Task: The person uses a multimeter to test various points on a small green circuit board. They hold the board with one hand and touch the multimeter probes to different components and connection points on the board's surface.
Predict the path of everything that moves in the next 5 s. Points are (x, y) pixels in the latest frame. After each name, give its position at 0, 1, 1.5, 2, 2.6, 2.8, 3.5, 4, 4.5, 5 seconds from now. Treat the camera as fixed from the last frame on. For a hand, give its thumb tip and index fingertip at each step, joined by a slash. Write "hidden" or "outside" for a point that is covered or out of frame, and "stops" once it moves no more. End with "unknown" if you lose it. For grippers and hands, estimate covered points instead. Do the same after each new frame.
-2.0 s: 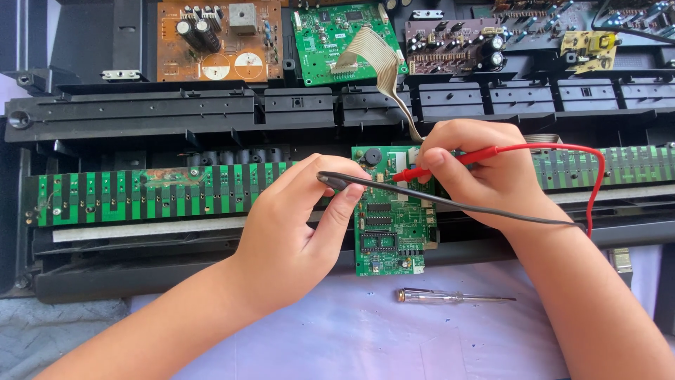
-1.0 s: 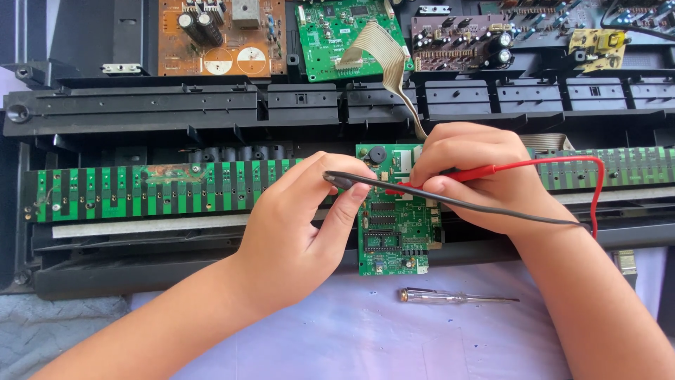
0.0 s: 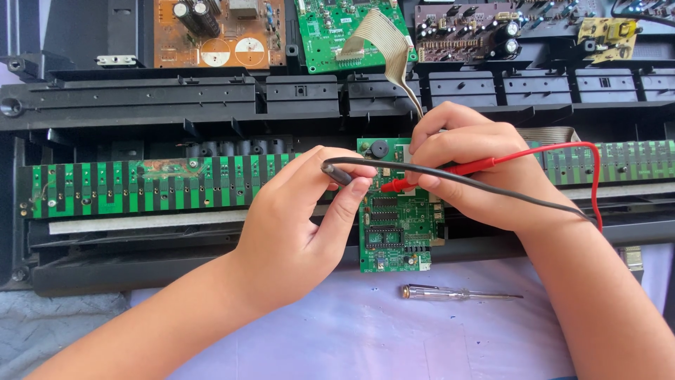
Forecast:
red multimeter probe: (441, 174) (444, 176) (466, 169) (450, 189) (449, 189) (449, 186) (454, 193) (452, 199) (449, 203) (444, 210)
right hand: (413, 176)/(413, 181) (424, 179)/(416, 188) (440, 142)/(436, 180) (421, 183)/(420, 200) (427, 182)/(431, 198) (440, 181)/(430, 199) (432, 189)/(438, 210) (427, 194)/(438, 213) (424, 204)/(430, 220) (420, 214)/(420, 218)

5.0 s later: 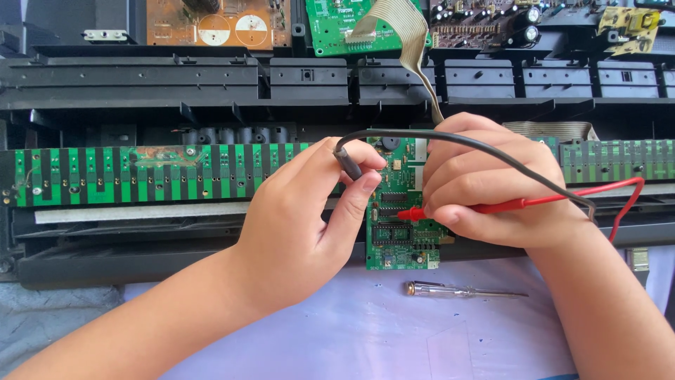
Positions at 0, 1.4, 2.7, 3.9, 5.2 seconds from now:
red multimeter probe: (462, 209) (459, 206) (458, 195) stops
black multimeter probe: (350, 165) (350, 167) (353, 169) (362, 182) (386, 220)
left hand: (367, 177)/(373, 173) (366, 176)/(375, 174) (369, 180)/(377, 175) (378, 192)/(385, 180) (384, 207)/(401, 207)
right hand: (437, 214)/(435, 216) (440, 222)/(436, 217) (433, 201)/(432, 203) stops

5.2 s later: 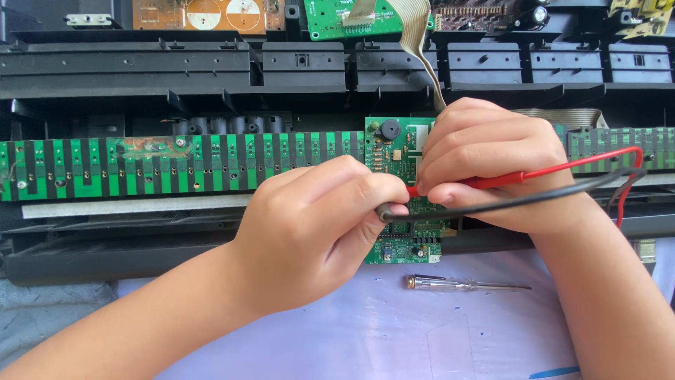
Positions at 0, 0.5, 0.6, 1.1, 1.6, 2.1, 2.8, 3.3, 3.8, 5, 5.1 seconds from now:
red multimeter probe: (459, 185) (461, 184) (459, 184) (459, 184) (468, 172) (467, 171) (477, 168) (464, 181) (468, 174) (482, 196) (479, 192)
black multimeter probe: (384, 213) (394, 240) (401, 250) (412, 268) (412, 269) (406, 259) (363, 180) (375, 195) (387, 217) (378, 218) (377, 218)
left hand: (382, 200)/(400, 200) (396, 215)/(403, 218) (397, 227)/(405, 224) (419, 240)/(416, 251) (409, 238)/(415, 248) (408, 237)/(417, 237) (385, 188)/(388, 171) (399, 202)/(394, 188) (395, 205)/(411, 199) (400, 231)/(390, 226) (398, 231)/(391, 229)
right hand: (431, 194)/(431, 194) (431, 193)/(430, 193) (430, 190)/(431, 191) (431, 190)/(430, 191) (442, 172)/(433, 180) (439, 172)/(434, 180) (455, 172)/(444, 185) (440, 193)/(437, 199) (441, 179)/(437, 193) (454, 169)/(453, 207) (451, 171)/(444, 204)

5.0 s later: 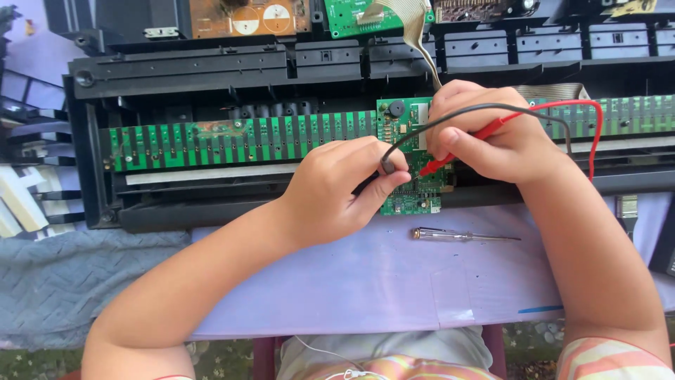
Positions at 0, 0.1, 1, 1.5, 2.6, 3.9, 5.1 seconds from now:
red multimeter probe: (462, 148) (460, 146) (469, 136) (470, 136) (479, 192) (475, 202) (455, 217)
black multimeter probe: (388, 167) (387, 166) (388, 179) (382, 160) (397, 164) (393, 164) (398, 182)
left hand: (403, 175)/(396, 172) (402, 174)/(397, 174) (405, 181)/(405, 176) (400, 164)/(401, 163) (409, 170)/(408, 164) (408, 176)/(395, 166) (412, 192)/(407, 180)
right hand: (439, 129)/(444, 160) (437, 130)/(438, 158) (442, 126)/(446, 149) (446, 126)/(456, 146) (449, 190)/(441, 187) (463, 200)/(449, 195) (438, 218)/(435, 207)

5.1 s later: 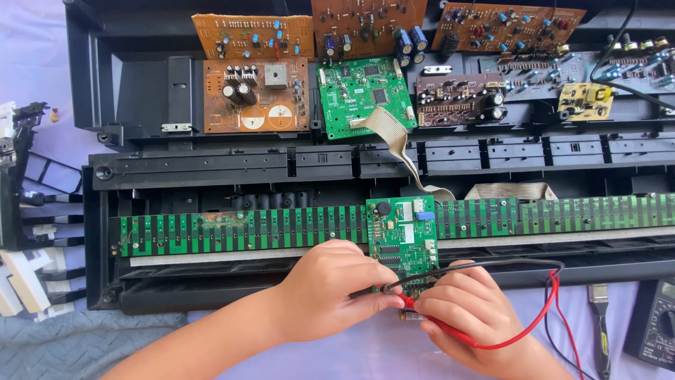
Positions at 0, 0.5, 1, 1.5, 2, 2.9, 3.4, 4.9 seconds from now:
black multimeter probe: (386, 289) (387, 288) (387, 288) (390, 295) (390, 295) (390, 297) (388, 296) (391, 314)
left hand: (398, 301)/(394, 288) (398, 300)/(394, 288) (398, 298)/(396, 288) (402, 303)/(396, 295) (400, 304)/(395, 296) (395, 297)/(398, 295) (392, 296)/(397, 295) (394, 307)/(398, 310)
right hand: (423, 323)/(420, 309) (426, 325)/(420, 308) (424, 328)/(418, 310) (422, 326)/(414, 306) (425, 324)/(420, 308) (425, 323)/(420, 307) (425, 329)/(417, 312) (413, 313)/(412, 307)

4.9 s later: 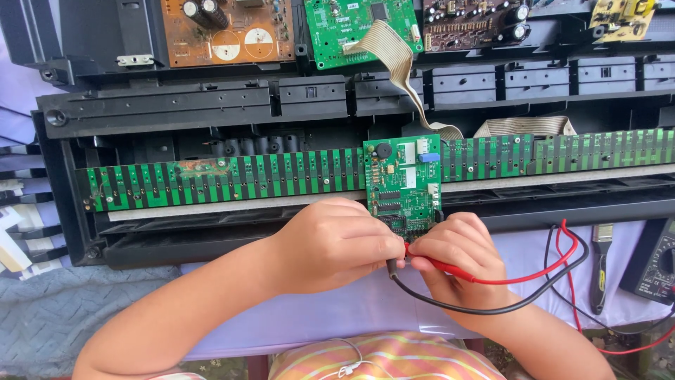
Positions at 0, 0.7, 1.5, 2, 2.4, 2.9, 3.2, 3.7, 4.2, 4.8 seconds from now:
red multimeter probe: (441, 264) (439, 269) (442, 266) (442, 268) (443, 276) (438, 283) (437, 285) (445, 280) stops
black multimeter probe: (391, 263) (390, 258) (385, 229) (384, 227) (384, 227) (381, 227) (382, 229) (387, 249) (388, 242) (386, 236)
left hand: (394, 255)/(399, 259) (387, 248)/(398, 253) (395, 244)/(391, 227) (394, 243)/(388, 226) (393, 233)/(390, 228) (390, 231)/(385, 232) (393, 234)/(390, 234) (401, 254)/(399, 251) (397, 246)/(392, 244) (395, 242)/(386, 240)
right hand: (414, 261)/(413, 254) (416, 264)/(411, 254) (416, 257)/(418, 254) (400, 259)/(410, 254) (415, 257)/(407, 263) (411, 264)/(405, 268) (410, 265)/(405, 269) (412, 257)/(408, 262) (410, 262)/(405, 266) (412, 262)/(403, 266)

